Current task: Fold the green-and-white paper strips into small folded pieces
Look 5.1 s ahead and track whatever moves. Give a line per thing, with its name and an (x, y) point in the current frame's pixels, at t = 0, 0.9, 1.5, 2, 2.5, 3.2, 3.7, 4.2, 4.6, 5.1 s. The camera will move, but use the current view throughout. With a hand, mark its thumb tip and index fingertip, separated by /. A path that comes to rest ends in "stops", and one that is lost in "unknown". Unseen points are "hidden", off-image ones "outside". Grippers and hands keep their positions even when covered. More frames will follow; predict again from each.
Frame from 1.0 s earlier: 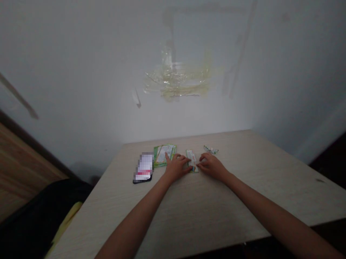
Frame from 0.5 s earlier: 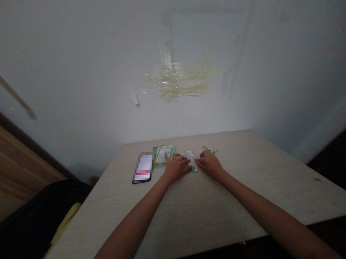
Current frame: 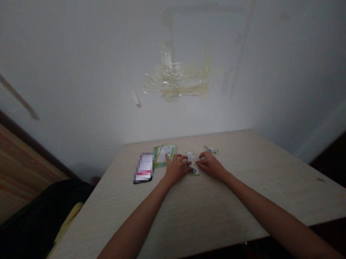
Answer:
right hand: (198, 163)/(197, 165) (197, 159)/(197, 160) (194, 156)/(195, 157) (194, 159)/(193, 160) (194, 156)/(194, 157) (196, 157)/(194, 157) (196, 164)/(198, 166) (195, 160)/(195, 161) (193, 156)/(192, 158) (192, 154)/(190, 153)

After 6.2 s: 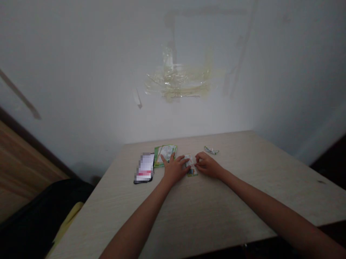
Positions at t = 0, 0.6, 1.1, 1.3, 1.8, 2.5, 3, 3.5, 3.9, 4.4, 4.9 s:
right hand: (197, 166)/(197, 169) (197, 166)/(195, 167) (199, 171)/(199, 174) (199, 172)/(201, 175) (200, 176)/(201, 178) (199, 172)/(199, 173) (197, 166)/(197, 167) (194, 161)/(195, 161) (192, 157)/(192, 157) (192, 155)/(191, 154) (193, 158)/(194, 161)

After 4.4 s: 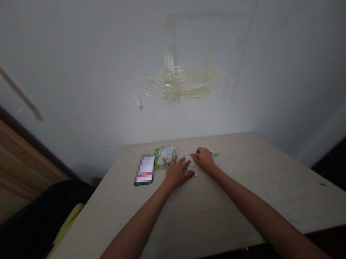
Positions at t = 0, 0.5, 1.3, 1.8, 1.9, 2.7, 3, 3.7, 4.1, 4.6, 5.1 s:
right hand: (192, 156)/(191, 155) (194, 160)/(195, 163) (197, 170)/(199, 173) (200, 177)/(202, 180) (200, 177)/(202, 181) (199, 172)/(197, 173) (199, 172)/(198, 173) (196, 165)/(196, 165) (194, 160)/(193, 159) (192, 156)/(191, 155) (195, 163)/(192, 161)

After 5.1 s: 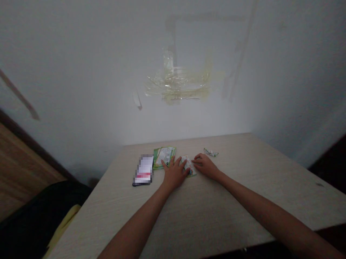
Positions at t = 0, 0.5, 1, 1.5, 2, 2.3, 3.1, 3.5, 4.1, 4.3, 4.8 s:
left hand: (189, 169)/(188, 161) (186, 168)/(185, 160) (186, 168)/(187, 164) (188, 170)/(188, 165) (188, 170)/(187, 165) (186, 169)/(186, 166) (187, 169)/(186, 161) (188, 170)/(190, 163) (193, 176)/(191, 165) (193, 176)/(191, 165) (192, 172)/(191, 166)
right hand: (194, 164)/(191, 162) (192, 176)/(188, 167) (195, 174)/(190, 167) (194, 169)/(194, 170) (196, 170)/(192, 168) (196, 166)/(195, 167) (201, 165)/(196, 158) (199, 167)/(194, 164) (198, 170)/(192, 165) (198, 171)/(191, 165) (197, 166)/(192, 164)

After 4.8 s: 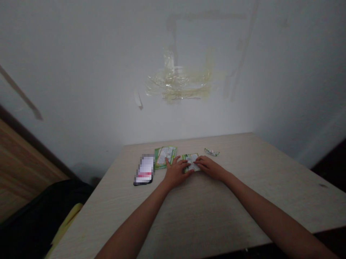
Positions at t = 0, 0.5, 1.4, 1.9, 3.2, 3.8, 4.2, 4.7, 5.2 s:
left hand: (193, 171)/(192, 166) (189, 165)/(189, 161) (186, 164)/(184, 154) (186, 166)/(190, 159) (189, 168)/(190, 164) stops
right hand: (198, 166)/(193, 164) (200, 167)/(195, 161) (198, 165)/(198, 151) (199, 166)/(193, 162) (200, 168)/(196, 169) (198, 169)/(196, 169) (197, 166)/(195, 166) (194, 163)/(195, 163) (194, 163)/(194, 161)

